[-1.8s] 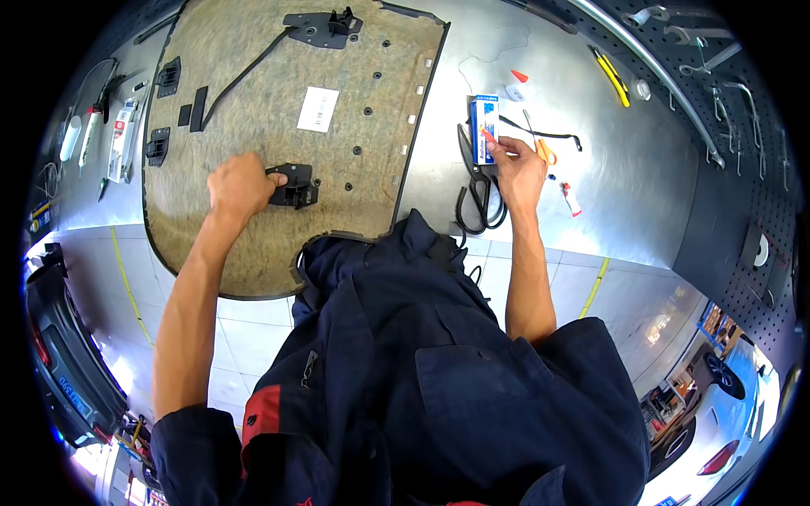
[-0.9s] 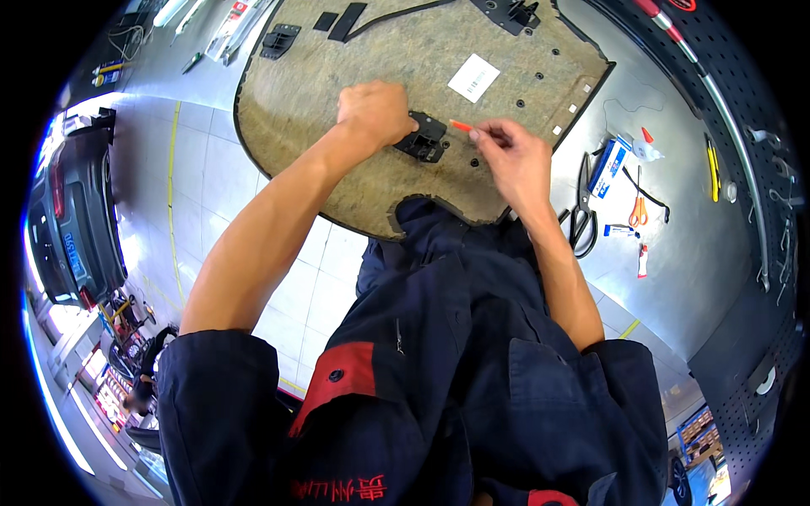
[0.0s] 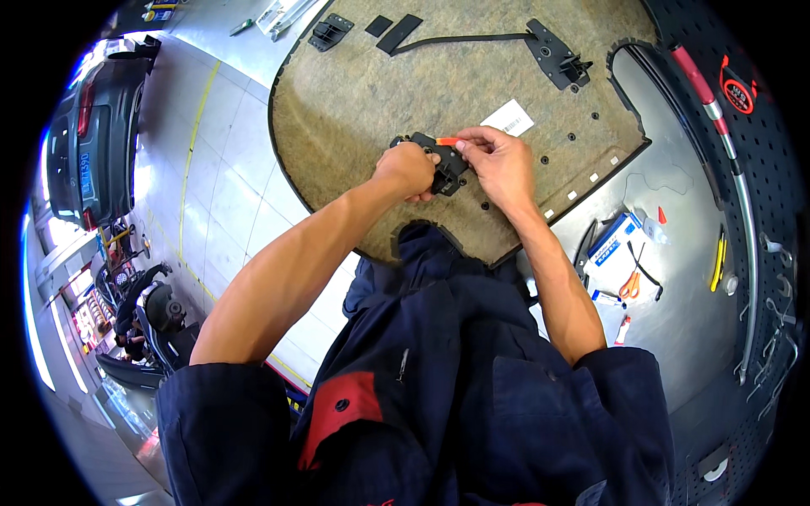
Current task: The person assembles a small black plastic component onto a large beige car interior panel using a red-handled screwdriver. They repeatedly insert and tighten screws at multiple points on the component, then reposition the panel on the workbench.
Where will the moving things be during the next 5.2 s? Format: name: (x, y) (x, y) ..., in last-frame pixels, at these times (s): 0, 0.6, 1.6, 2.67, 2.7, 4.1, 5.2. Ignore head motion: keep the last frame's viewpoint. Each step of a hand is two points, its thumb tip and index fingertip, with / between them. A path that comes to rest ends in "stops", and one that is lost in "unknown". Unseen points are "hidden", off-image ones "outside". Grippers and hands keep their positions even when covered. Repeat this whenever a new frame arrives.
small orange glue spatula: (448, 142) (434, 148) (436, 129) (506, 160) (501, 157) (598, 328) (613, 247)
left hand: (438, 159)/(425, 183) (433, 165)/(423, 183) (437, 164)/(426, 191) (433, 154)/(407, 133) (433, 154)/(408, 131) (431, 146)/(420, 118) (430, 147)/(417, 118)
right hand: (460, 143)/(460, 136) (447, 148)/(445, 140) (449, 131)/(447, 124) (510, 171)/(514, 164) (506, 168)/(510, 162) (588, 325)/(592, 326) (612, 293)/(611, 301)

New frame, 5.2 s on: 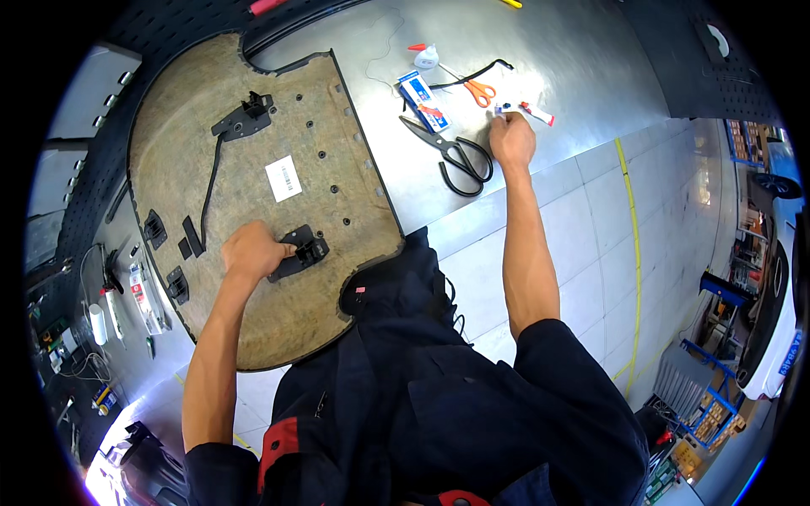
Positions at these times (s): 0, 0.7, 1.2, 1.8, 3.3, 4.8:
blue and white glue tube: (499, 113) (345, 233) (340, 239) (349, 229) (495, 132) (495, 132)
left hand: (291, 252)/(264, 252) (298, 242)/(280, 237) (299, 242)/(280, 233) (298, 242)/(280, 238) (288, 253)/(269, 242) (292, 249)/(272, 234)
right hand: (494, 117)/(506, 120) (345, 242)/(355, 237) (338, 246)/(353, 243) (338, 238)/(341, 238) (528, 101)/(532, 101) (523, 107)/(521, 106)

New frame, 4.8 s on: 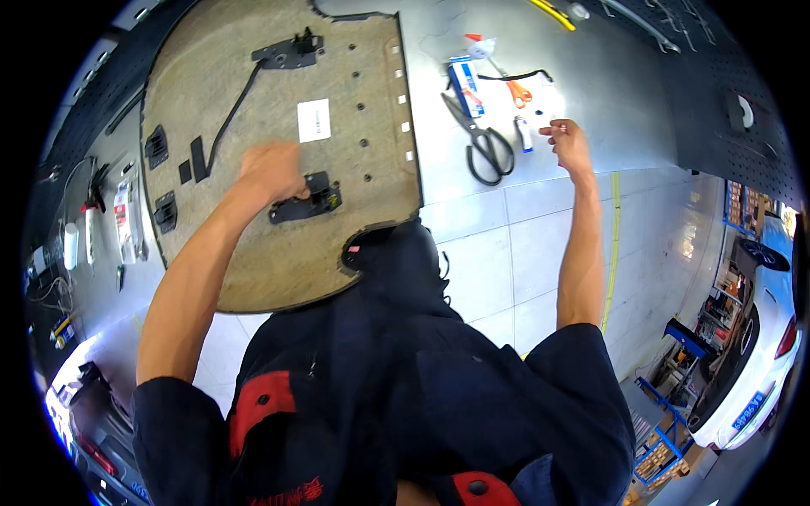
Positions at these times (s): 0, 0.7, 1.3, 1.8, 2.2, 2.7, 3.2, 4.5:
small orange glue spatula: (472, 95) (472, 95) (472, 95) (472, 95) (472, 95) (477, 98) (396, 162) (340, 200)
red and white glue tube: (559, 128) (349, 202) (343, 204) (361, 204) (553, 130) (541, 130) stops
right hand: (553, 117)/(550, 117) (356, 203)/(367, 208) (348, 207)/(360, 214) (365, 206)/(375, 212) (554, 125)/(552, 124) (468, 105)/(480, 94) (414, 165)/(412, 156) (355, 197)/(357, 192)

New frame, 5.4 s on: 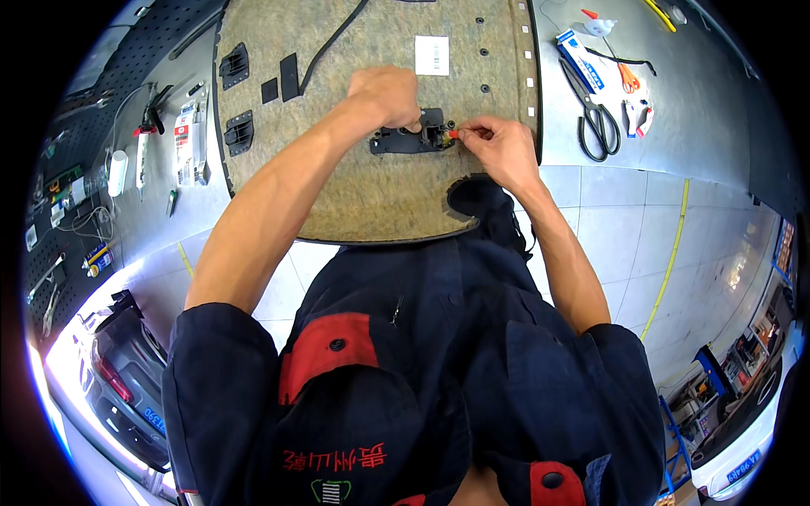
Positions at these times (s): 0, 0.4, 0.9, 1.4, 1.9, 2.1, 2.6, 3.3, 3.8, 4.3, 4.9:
small orange glue spatula: (456, 134) (451, 138) (455, 135) (454, 138) (453, 142) (458, 148) (398, 145) (397, 131) (402, 137) stops
left hand: (411, 122)/(390, 108) (406, 122)/(391, 110) (413, 127)/(389, 109) (412, 127)/(386, 112) (409, 125)/(394, 107) (413, 124)/(403, 104) (414, 122)/(414, 102) (419, 120)/(431, 105) (419, 120)/(431, 106) (415, 122)/(429, 101) (397, 140)/(382, 135)
right hand: (463, 137)/(464, 131) (464, 143)/(460, 135) (464, 149)/(457, 138) (464, 140)/(465, 136) (463, 140)/(461, 141) (469, 147)/(465, 149) (427, 149)/(417, 137) (424, 143)/(424, 139) (420, 151)/(426, 154) stops

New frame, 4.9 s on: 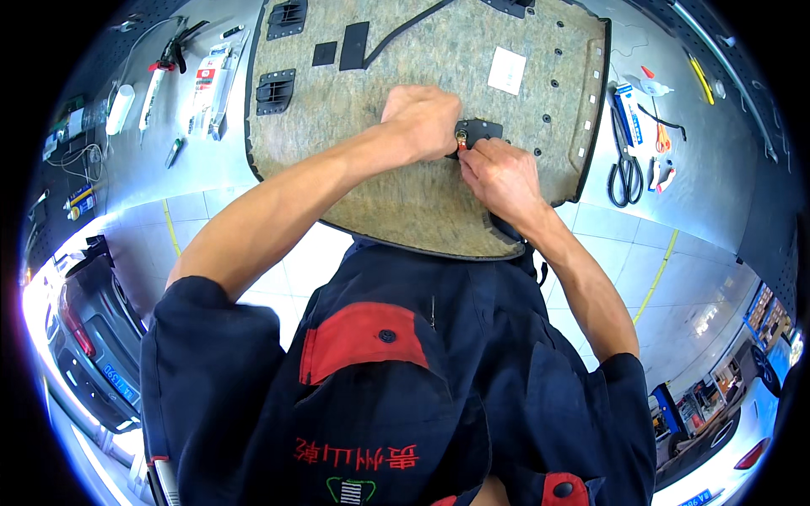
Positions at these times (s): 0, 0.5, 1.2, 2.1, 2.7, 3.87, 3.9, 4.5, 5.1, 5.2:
small orange glue spatula: (462, 145) (466, 131) (462, 138) (500, 157) (499, 158) (524, 103) (509, 103) (457, 126) (459, 129) (465, 126)
left hand: (446, 142)/(432, 133) (447, 140)/(426, 127) (447, 142)/(427, 127) (442, 144)/(421, 126) (439, 144)/(420, 129) stops
right hand: (468, 162)/(477, 168) (477, 144)/(474, 137) (472, 151)/(472, 146) (514, 152)/(512, 148) (515, 156)/(511, 151) (525, 98)/(518, 97) (516, 95)/(508, 94) (474, 121)/(461, 117) stops

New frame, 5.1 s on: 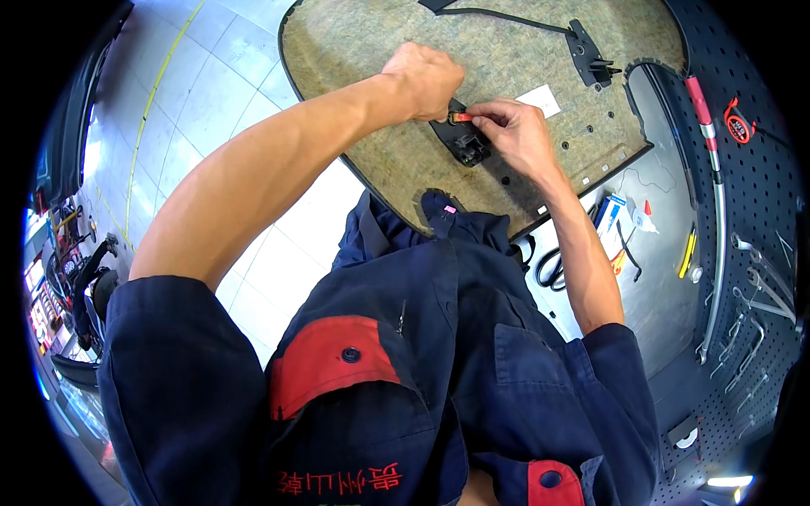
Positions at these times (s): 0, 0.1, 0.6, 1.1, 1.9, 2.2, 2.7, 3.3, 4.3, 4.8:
small orange glue spatula: (463, 118) (469, 119) (462, 119) (467, 122) (482, 123) (493, 154) (480, 164) (471, 165) (467, 112) (469, 116)
right hand: (479, 122)/(474, 113) (483, 121)/(477, 112) (476, 120)/(470, 112) (485, 123)/(478, 116) (496, 128)/(492, 118) (507, 154)/(503, 146) (495, 165)/(491, 156) (487, 166)/(486, 158) (479, 118)/(478, 110) (487, 126)/(478, 117)

